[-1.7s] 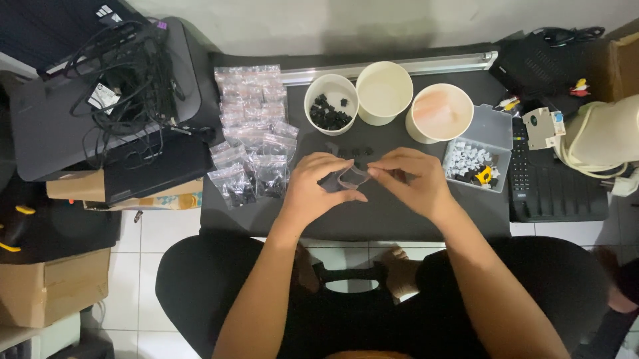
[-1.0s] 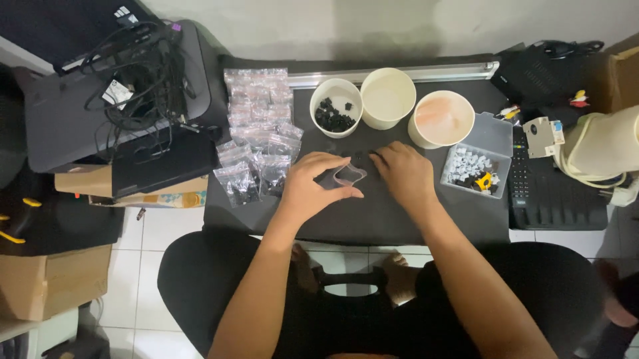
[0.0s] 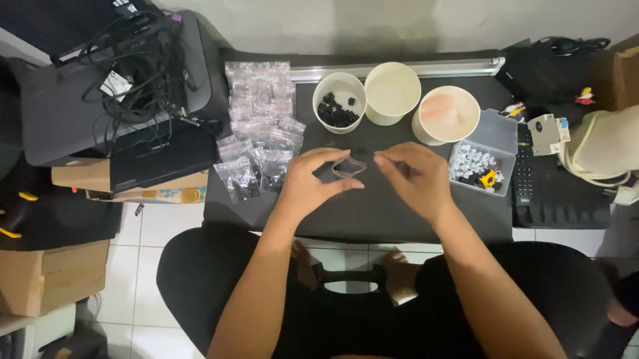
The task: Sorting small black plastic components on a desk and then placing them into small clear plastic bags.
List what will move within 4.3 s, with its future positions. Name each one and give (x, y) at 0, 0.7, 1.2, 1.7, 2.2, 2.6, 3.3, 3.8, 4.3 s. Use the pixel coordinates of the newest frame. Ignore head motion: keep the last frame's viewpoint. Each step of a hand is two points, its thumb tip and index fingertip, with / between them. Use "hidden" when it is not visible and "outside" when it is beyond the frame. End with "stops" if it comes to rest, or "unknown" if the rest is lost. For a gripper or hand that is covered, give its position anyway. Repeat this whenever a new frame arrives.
small clear zip bag: (346, 169) (322, 156) (334, 164) (339, 170) (339, 169) (335, 164) (332, 162) (334, 164) (337, 167)
small black plastic component: hidden (361, 150) (362, 141) (348, 159) (347, 160) hidden hidden hidden hidden
small black plastic component: hidden hidden hidden hidden hidden (359, 163) (361, 162) (361, 162) (348, 154)
left hand: (360, 183)/(349, 150) (337, 167)/(322, 140) (347, 179)/(332, 146) (356, 185)/(342, 153) (356, 184)/(342, 153) (349, 180)/(334, 148) (346, 179)/(333, 147) (348, 180)/(335, 147) (352, 182)/(339, 150)
right hand: (377, 159)/(376, 155) (366, 155)/(366, 150) (371, 142)/(370, 137) (357, 163)/(355, 156) (357, 164)/(353, 158) (372, 151)/(368, 147) (368, 168)/(366, 160) (368, 165)/(365, 159) (361, 159)/(359, 149)

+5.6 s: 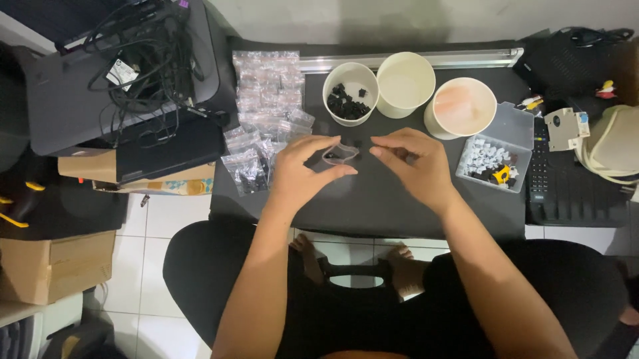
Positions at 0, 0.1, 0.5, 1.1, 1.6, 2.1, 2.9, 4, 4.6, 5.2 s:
small clear zip bag: (338, 155) (334, 153) (332, 152) (335, 155) (339, 156) (343, 162) (347, 169) (341, 170) (349, 173) (341, 163)
small black plastic component: (357, 158) (357, 158) (357, 155) (358, 158) (360, 145) (355, 154) hidden hidden hidden hidden
small black plastic component: hidden hidden hidden hidden hidden hidden (353, 144) (357, 138) (362, 160) hidden
left hand: (353, 171)/(338, 138) (349, 169)/(334, 136) (346, 168)/(330, 134) (351, 171)/(335, 137) (353, 172)/(338, 138) (363, 180)/(350, 146) (361, 185)/(350, 151) (353, 187)/(343, 154) (366, 188)/(356, 157) (356, 180)/(342, 147)
right hand: (376, 150)/(373, 140) (374, 149)/(372, 139) (361, 159)/(359, 153) (363, 160)/(363, 156) (369, 148)/(371, 143) (364, 159)/(364, 152) (373, 141)/(375, 137) (362, 140)/(363, 137) (370, 167)/(368, 157) (376, 153)/(374, 149)

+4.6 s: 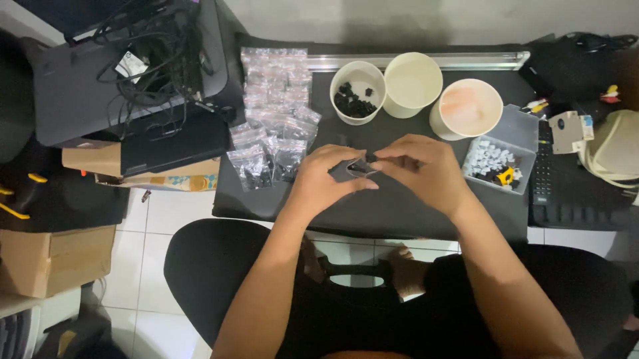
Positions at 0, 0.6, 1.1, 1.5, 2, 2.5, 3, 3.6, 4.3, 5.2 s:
small clear zip bag: (356, 170) (350, 160) (329, 153) (341, 151) (350, 154) (357, 161) (344, 158) (337, 155) (352, 162) (369, 180)
small black plastic component: hidden hidden hidden hidden (375, 128) (369, 150) hidden hidden hidden hidden
small black plastic component: hidden hidden hidden hidden hidden hidden hidden (345, 137) (379, 125) hidden
left hand: (373, 186)/(364, 154) (364, 176)/(351, 144) (344, 167)/(329, 133) (355, 167)/(343, 134) (364, 170)/(352, 137) (374, 179)/(361, 130) (360, 175)/(346, 140) (351, 171)/(339, 137) (368, 180)/(354, 135) (391, 201)/(377, 158)
right hand: (378, 164)/(376, 154) (385, 151)/(383, 147) (354, 157)/(355, 151) (359, 158)/(357, 154) (383, 132)/(383, 127) (376, 158)/(374, 148) (386, 142)/(385, 137) (350, 143)/(350, 138) (383, 131)/(387, 124) (409, 177)/(401, 167)

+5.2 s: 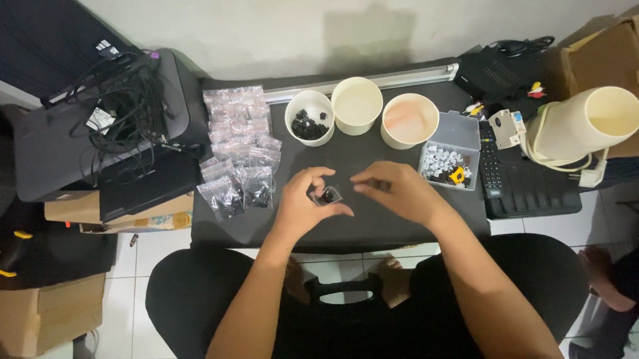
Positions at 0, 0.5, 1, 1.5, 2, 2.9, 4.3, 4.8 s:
small clear zip bag: (327, 195) (332, 197) (339, 177) (344, 178) (341, 176) (341, 177) (331, 168) (330, 166)
left hand: (350, 212)/(332, 174) (357, 211)/(338, 175) (343, 182)/(332, 165) (340, 182)/(335, 180) (335, 178)/(328, 177) (329, 173)/(333, 173) (337, 177)/(337, 173) (334, 181)/(323, 175)
right hand: (359, 188)/(352, 180) (349, 197)/(342, 192) (363, 173)/(360, 173) (355, 177)/(354, 172) (351, 175)/(351, 171) (351, 175)/(352, 174) (341, 186)/(341, 171) (340, 181)/(340, 167)

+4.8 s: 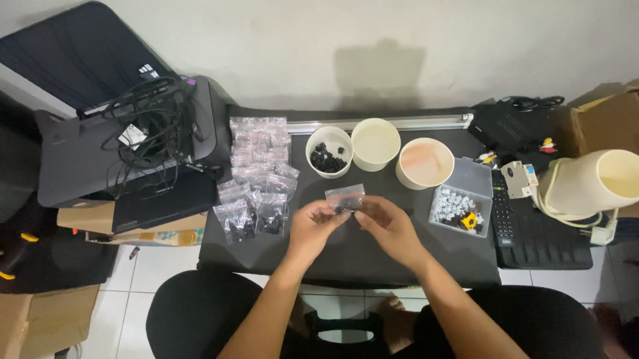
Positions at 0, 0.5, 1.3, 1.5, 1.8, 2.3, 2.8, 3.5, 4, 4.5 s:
small clear zip bag: (345, 199) (347, 199) (351, 198) (346, 201) (347, 199) (358, 204) (358, 208) (353, 210) (296, 226) (263, 225)
left hand: (348, 215)/(337, 208) (348, 210)/(341, 207) (352, 218)/(341, 203) (353, 213)/(345, 209) (350, 214)/(348, 209) (357, 225)/(350, 207) (355, 226)/(347, 209) (346, 224)/(339, 211) (281, 240)/(278, 228) (259, 243)/(247, 232)
right hand: (354, 216)/(354, 202) (353, 210)/(352, 201) (350, 218)/(356, 203) (346, 219)/(352, 203) (352, 212)/(355, 201) (356, 204)/(358, 202) (363, 198)/(364, 194) (359, 198)/(360, 193) (297, 218)/(296, 213) (258, 217)/(260, 213)

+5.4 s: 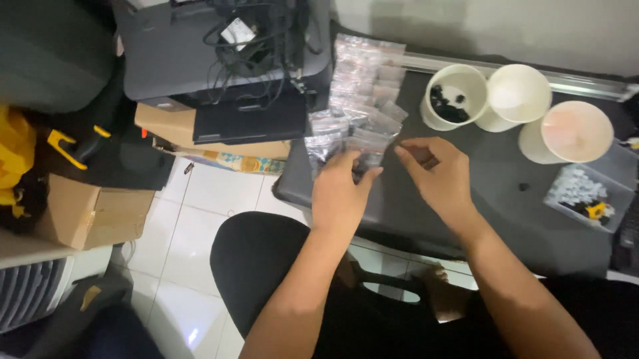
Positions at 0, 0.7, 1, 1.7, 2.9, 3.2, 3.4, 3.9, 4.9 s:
white paper cup of black components: (455, 97) (455, 97) (455, 97) (455, 113) (462, 138) (459, 141) (461, 143) (462, 132) (464, 115)
left hand: (380, 171)/(358, 156) (475, 193)/(465, 184) (472, 149)/(454, 154) (453, 134)/(442, 125) (450, 163)/(446, 162) (441, 166)/(439, 168) (440, 167)/(439, 168) (449, 155)/(444, 150) (447, 136)/(440, 124)
right hand: (399, 151)/(405, 148) (501, 190)/(494, 187) (504, 182)/(496, 177) (481, 169)/(475, 163) (504, 157)/(504, 140) (505, 161)/(506, 143) (508, 155)/(509, 136) (502, 159)/(507, 139) (482, 172)/(506, 123)

